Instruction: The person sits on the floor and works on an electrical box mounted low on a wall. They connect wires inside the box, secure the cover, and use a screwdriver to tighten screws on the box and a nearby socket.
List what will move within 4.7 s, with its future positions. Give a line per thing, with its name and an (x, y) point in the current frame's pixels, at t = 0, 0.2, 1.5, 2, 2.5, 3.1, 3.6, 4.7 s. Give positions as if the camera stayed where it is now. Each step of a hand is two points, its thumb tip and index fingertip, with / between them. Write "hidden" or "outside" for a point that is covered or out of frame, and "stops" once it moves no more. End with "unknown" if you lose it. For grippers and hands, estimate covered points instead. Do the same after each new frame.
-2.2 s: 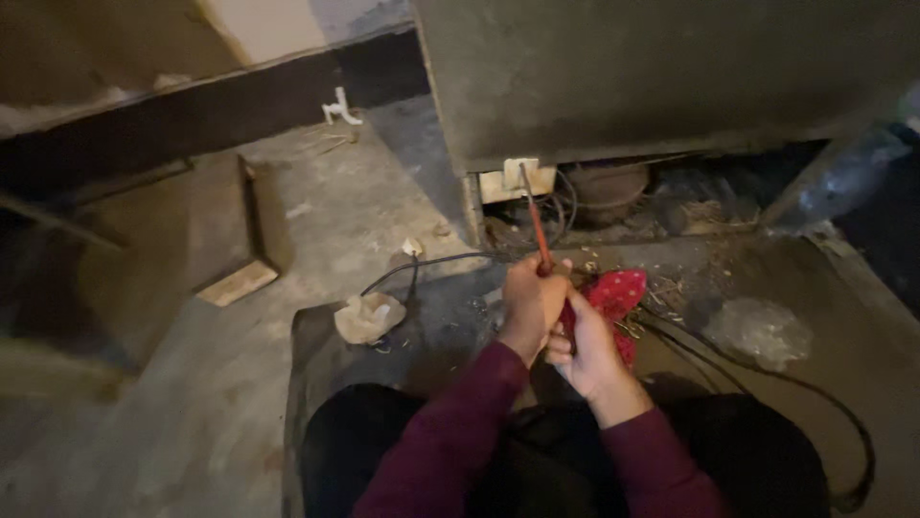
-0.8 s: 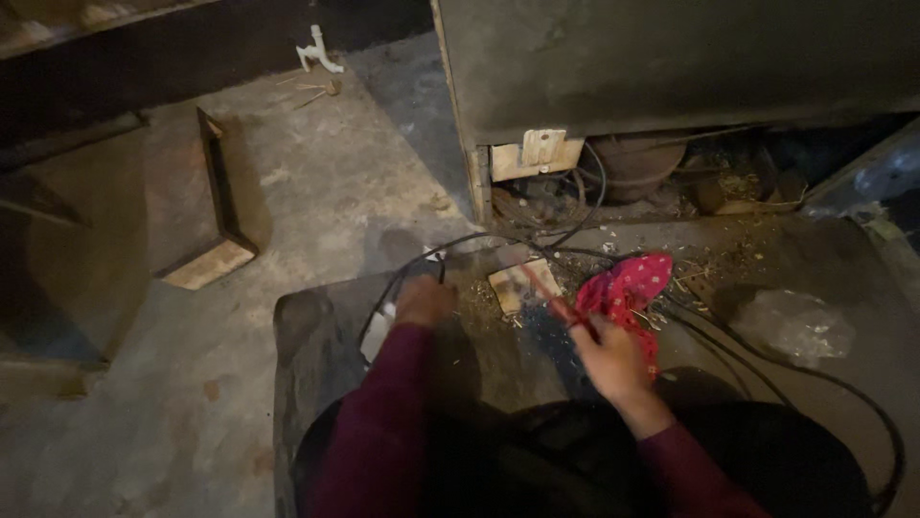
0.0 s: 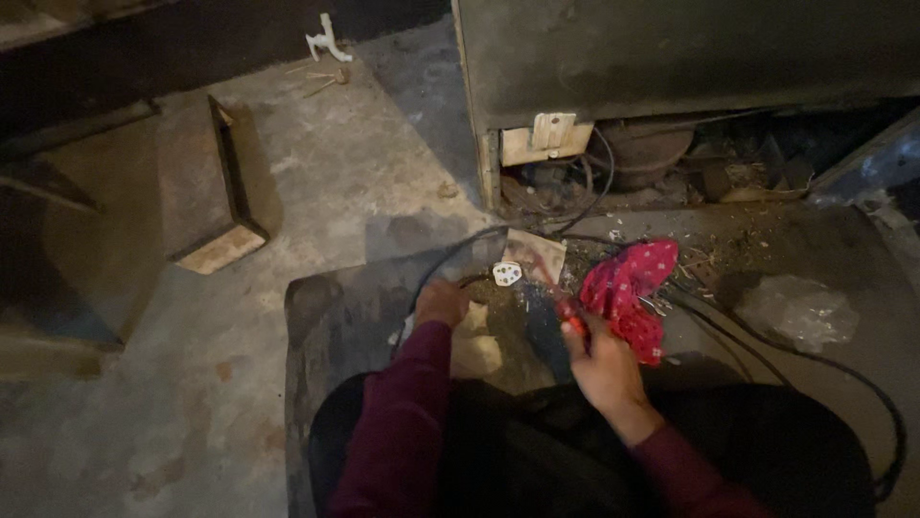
red-handled screwdriver: (561, 299) (564, 264) (570, 317) (591, 292) (581, 291) (576, 289) (589, 294) (577, 292)
crumpled white plastic bag: (469, 342) (450, 313) stops
left hand: (458, 289)/(446, 295) (459, 288)/(449, 295) (476, 291)/(467, 268) (498, 290)/(495, 283) (506, 292)/(507, 265) (508, 296)/(509, 270) stops
right hand: (567, 323)/(578, 306) (568, 328)/(583, 303) (583, 330)/(596, 316) (612, 295)/(632, 279) (599, 298)/(624, 279) (593, 302)/(620, 281) (600, 295)/(636, 293) (580, 301)/(612, 285)

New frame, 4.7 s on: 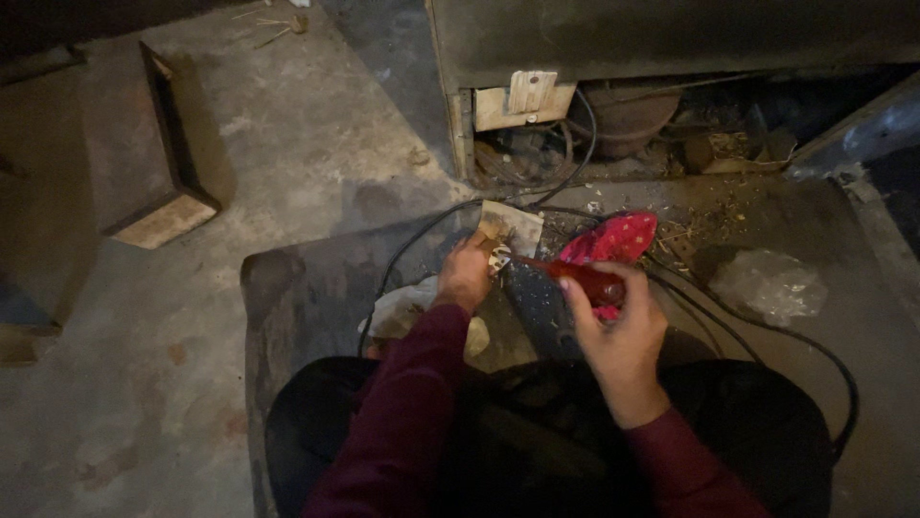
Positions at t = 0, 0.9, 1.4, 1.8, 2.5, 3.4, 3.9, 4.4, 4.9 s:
red-handled screwdriver: (566, 272) (571, 269) (572, 269) (578, 252) (527, 212) (599, 263) (609, 257) (591, 255) (583, 252)
white plug with black cord: (499, 258) (499, 256) (500, 258) (502, 256) (502, 254) (539, 301) stops
left hand: (490, 272)/(496, 244) (491, 271)/(498, 246) (490, 274)/(498, 244) (496, 273)/(496, 241) (495, 273)/(496, 243) (532, 310)/(542, 283) (535, 311)/(544, 282) (534, 317)/(530, 297) (537, 312)/(536, 297)
right hand: (569, 282)/(605, 264) (577, 282)/(610, 259) (577, 275)/(605, 259) (602, 231)/(609, 233) (530, 199)/(532, 189) (603, 226)/(616, 247) (643, 215)/(652, 218) (584, 230)/(614, 224) (572, 238)/(591, 220)

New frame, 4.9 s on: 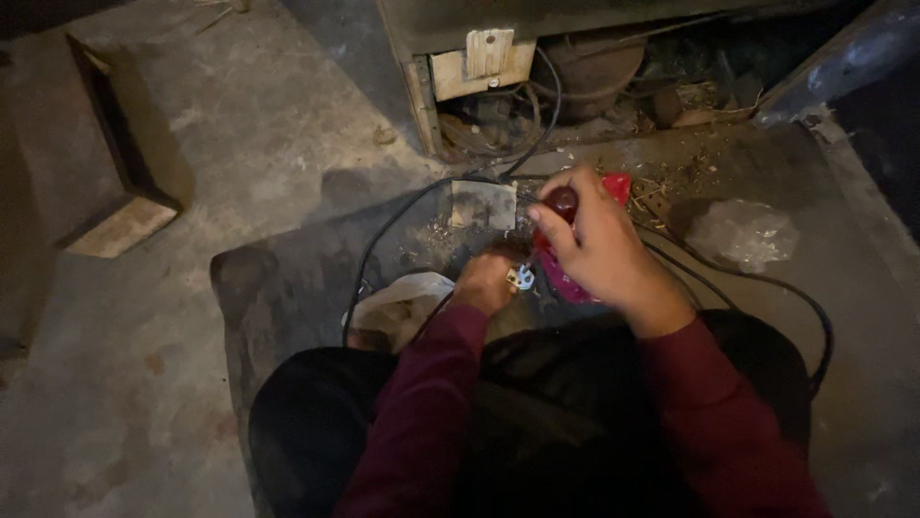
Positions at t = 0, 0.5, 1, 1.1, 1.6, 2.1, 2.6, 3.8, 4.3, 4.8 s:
red-handled screwdriver: (546, 224) (565, 223) (573, 225) (574, 228) (576, 231) (568, 236) (568, 239) (573, 230) stops
left hand: (514, 290)/(512, 275) (512, 289)/(517, 268) (516, 291)/(520, 265) (516, 292)/(524, 262) (514, 289)/(525, 260) (514, 289)/(520, 262) (514, 288)/(522, 258) (518, 290)/(524, 257) (522, 294)/(522, 263) (513, 294)/(514, 255)
right hand: (533, 212)/(551, 192) (577, 205)/(590, 175) (599, 186)/(588, 182) (606, 177)/(591, 187) (602, 182)/(592, 187) (574, 206)/(574, 212) (580, 213)/(577, 191) (601, 182)/(582, 198) (605, 181)/(585, 207) (603, 187)/(581, 193)

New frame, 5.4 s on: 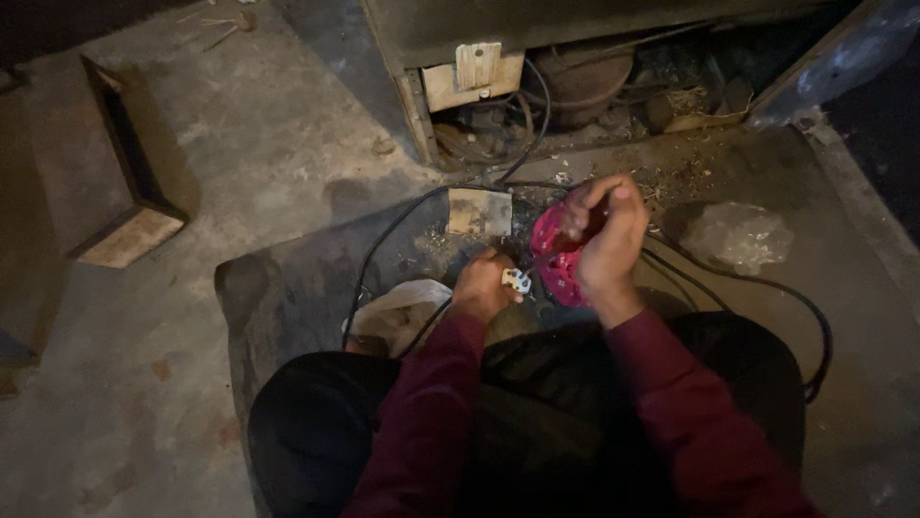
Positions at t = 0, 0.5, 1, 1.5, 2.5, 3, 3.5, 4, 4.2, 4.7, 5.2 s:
red-handled screwdriver: (565, 237) (576, 238) (595, 230) (575, 237) (565, 227) (551, 226) stops
right hand: (622, 187)/(593, 207) (640, 179)/(607, 200) (639, 176)/(640, 194) (606, 189)/(610, 200) (578, 187)/(586, 190) (576, 206)/(559, 180) (564, 206)/(570, 155) (551, 202)/(585, 186) (571, 202)/(579, 147) (547, 205)/(572, 175) (557, 202)/(577, 182)

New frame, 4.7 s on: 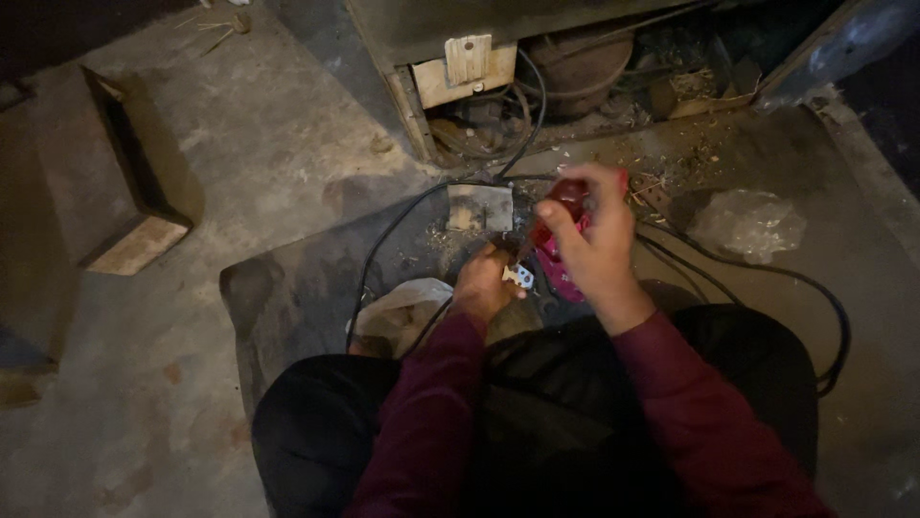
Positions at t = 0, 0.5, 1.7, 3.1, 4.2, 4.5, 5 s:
red-handled screwdriver: (546, 223) (549, 221) (602, 204) (596, 207) (543, 250) (489, 279) (561, 230)
right hand: (543, 201)/(568, 168) (554, 197)/(575, 175) (643, 157)/(620, 172) (624, 163)/(606, 177) (534, 237)/(534, 237) (472, 291)/(475, 281) (554, 202)/(553, 213)

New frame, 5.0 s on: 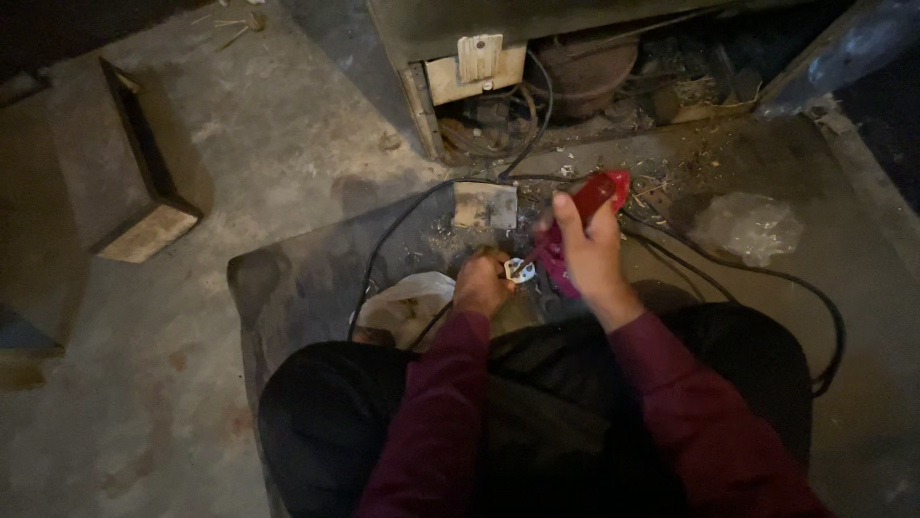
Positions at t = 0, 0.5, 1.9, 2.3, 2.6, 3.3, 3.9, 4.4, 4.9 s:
red-handled screwdriver: (566, 224) (580, 220) (585, 220) (593, 215) (592, 217) (596, 216) (601, 216) (575, 230) (577, 235)
left hand: (513, 284)/(507, 262) (511, 287)/(508, 263) (518, 283)/(513, 251) (518, 282)/(513, 251) (518, 282)/(513, 251) (517, 283)/(509, 253) (505, 250)/(495, 248) (503, 249)/(497, 242) (513, 270)/(514, 253)
right hand: (560, 198)/(559, 208) (593, 181)/(587, 191) (596, 189)/(588, 197) (615, 188)/(603, 190) (605, 193)/(597, 193) (612, 185)/(606, 185) (628, 186)/(618, 187) (589, 204)/(585, 206) (593, 205)/(593, 202)

